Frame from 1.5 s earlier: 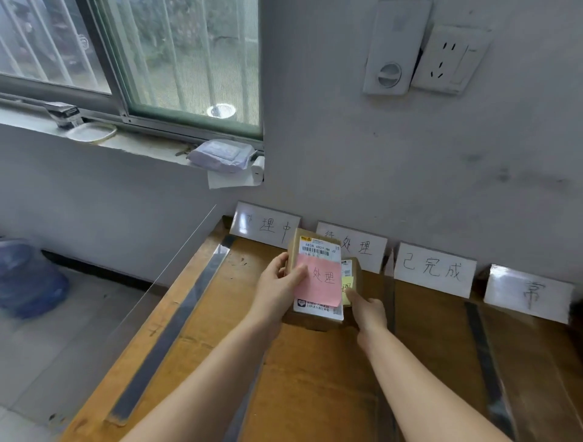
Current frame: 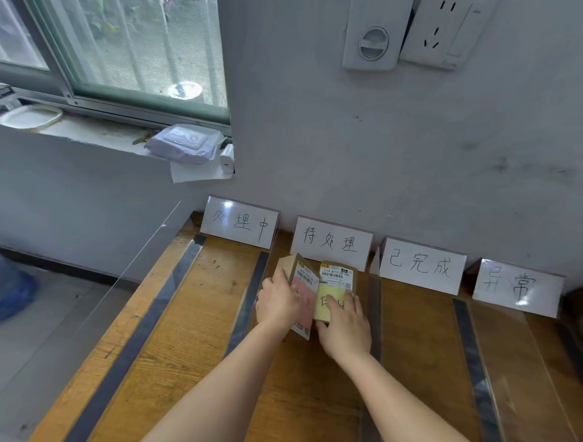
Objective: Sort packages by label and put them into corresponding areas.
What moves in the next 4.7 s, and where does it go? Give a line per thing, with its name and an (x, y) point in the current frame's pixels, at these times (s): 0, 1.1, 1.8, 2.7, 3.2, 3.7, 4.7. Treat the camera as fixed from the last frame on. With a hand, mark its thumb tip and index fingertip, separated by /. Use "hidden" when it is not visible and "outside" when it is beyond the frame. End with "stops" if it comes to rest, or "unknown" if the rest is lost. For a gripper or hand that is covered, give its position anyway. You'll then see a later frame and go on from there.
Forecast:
small cardboard box with pink note: (299, 293) (298, 279) (304, 276) (299, 280) stops
small cardboard box with yellow 待处理 note: (333, 292) (339, 291) (342, 285) (335, 275) stops
left hand: (293, 283)/(282, 270) (292, 308)/(302, 272) (294, 295)/(303, 268) (407, 331)/(422, 306) outside outside unknown
right hand: (318, 318)/(328, 290) (336, 320)/(333, 289) (333, 310)/(336, 280) (480, 382)/(495, 336) outside outside unknown

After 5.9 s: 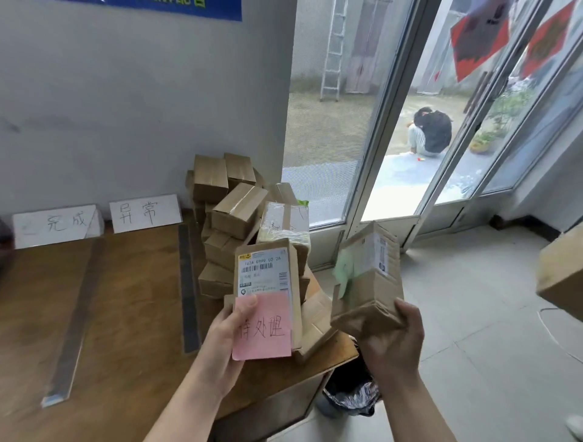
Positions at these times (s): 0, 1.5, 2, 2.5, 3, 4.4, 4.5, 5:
cardboard box with pink note: (267, 297) outside outside outside outside outside outside outside
taped cardboard box with green 待处理 note: (367, 281) outside outside outside outside outside outside outside
left hand: (267, 300)/(265, 288) outside outside outside outside outside outside outside
right hand: (388, 298)/(367, 282) outside/(27, 343) outside outside outside outside outside outside

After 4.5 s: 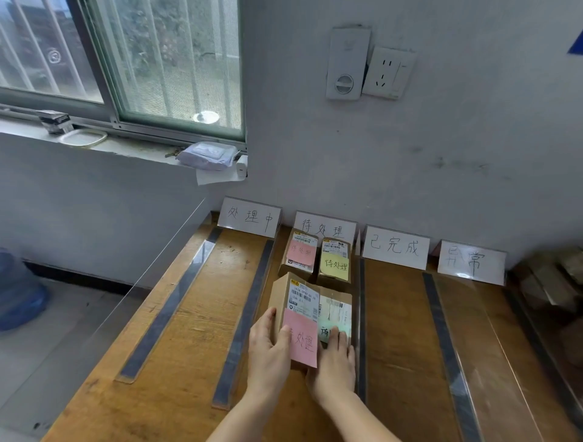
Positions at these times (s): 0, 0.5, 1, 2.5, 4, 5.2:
cardboard box with pink note: (295, 318) (287, 327) (286, 315) (289, 303) stops
left hand: (286, 323)/(273, 302) (280, 328)/(268, 310) (286, 344)/(295, 318) (373, 310)/(384, 289) outside outside
right hand: (311, 360)/(315, 323) (314, 361)/(315, 322) (318, 354)/(315, 320) (417, 340)/(431, 314) outside outside

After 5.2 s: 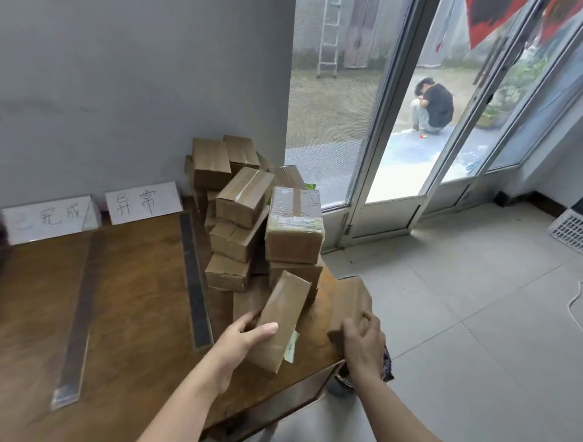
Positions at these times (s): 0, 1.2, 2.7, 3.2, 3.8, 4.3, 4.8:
slim cardboard box with green 处理中 note: (278, 321) (293, 339) (57, 353) outside outside (6, 235) outside
small cardboard box with yellow 异常 note: (350, 312) (335, 326) (197, 263) (145, 243) (151, 249) (153, 246) (133, 233)
left hand: (286, 323)/(269, 310) (285, 340)/(287, 318) (93, 328)/(75, 316) (5, 295)/outside (10, 263)/outside (28, 254)/(7, 253) outside
right hand: (343, 319)/(355, 315) (365, 297)/(332, 339) (179, 310)/(202, 278) (103, 265)/(129, 250) (123, 247)/(144, 244) (131, 238)/(148, 239) (75, 215)/(93, 207)

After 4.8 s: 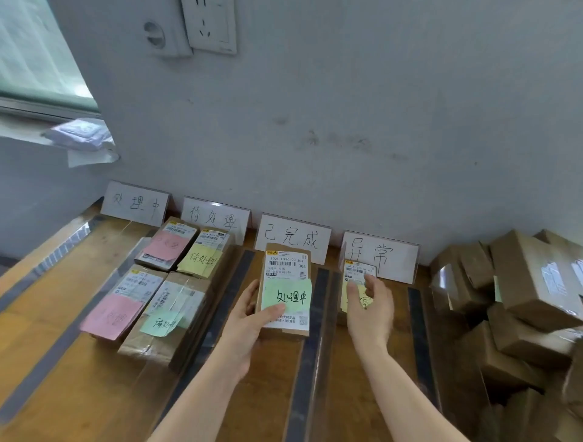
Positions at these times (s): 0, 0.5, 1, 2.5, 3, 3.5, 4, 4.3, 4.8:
slim cardboard box with green 处理中 note: (285, 292) (177, 288) (94, 266) (105, 232) (91, 225) (87, 230) stops
left hand: (287, 312)/(263, 283) (133, 324)/(138, 285) (24, 306)/(31, 271) (63, 242)/(65, 225) (56, 237)/(67, 220) (82, 241)/(99, 227) (190, 399)/(218, 346) outside outside
right hand: (350, 281)/(364, 272) (151, 315)/(178, 295) (47, 289)/(79, 272) (84, 239)/(101, 236) (73, 232)/(97, 217) (109, 258)/(136, 234) outside/(275, 412) outside outside

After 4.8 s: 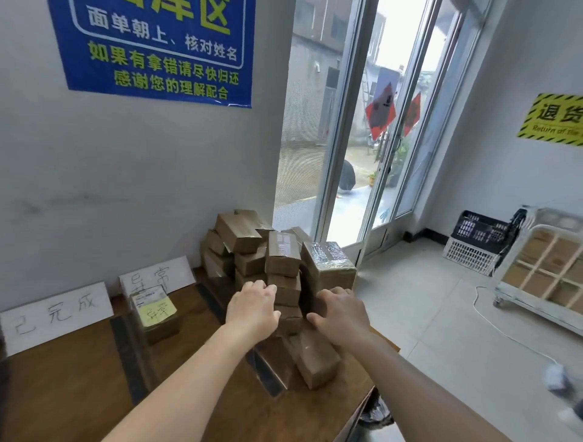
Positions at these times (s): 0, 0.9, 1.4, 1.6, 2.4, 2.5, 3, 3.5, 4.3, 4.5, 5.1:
cardboard box with pink note: (282, 252) (285, 244) (283, 239) (281, 241) (251, 258) (253, 259) (195, 304) outside outside outside outside
large taped cardboard box with green 处理中 note: (327, 267) (332, 252) (331, 236) (325, 240) (291, 264) (290, 267) (247, 290) (140, 344) outside outside outside
left hand: (282, 306)/(276, 283) (300, 252)/(281, 242) (274, 256)/(279, 249) (265, 261)/(269, 246) (257, 270)/(252, 265) (257, 274)/(254, 267) (212, 328)/(200, 319) outside outside outside outside
right hand: (306, 311)/(316, 293) (326, 260)/(338, 247) (355, 241)/(331, 245) (347, 250)/(331, 250) (303, 267)/(301, 254) (309, 267)/(296, 256) (262, 302)/(261, 279) (166, 351)/(178, 320) outside/(55, 407) outside/(59, 395) outside

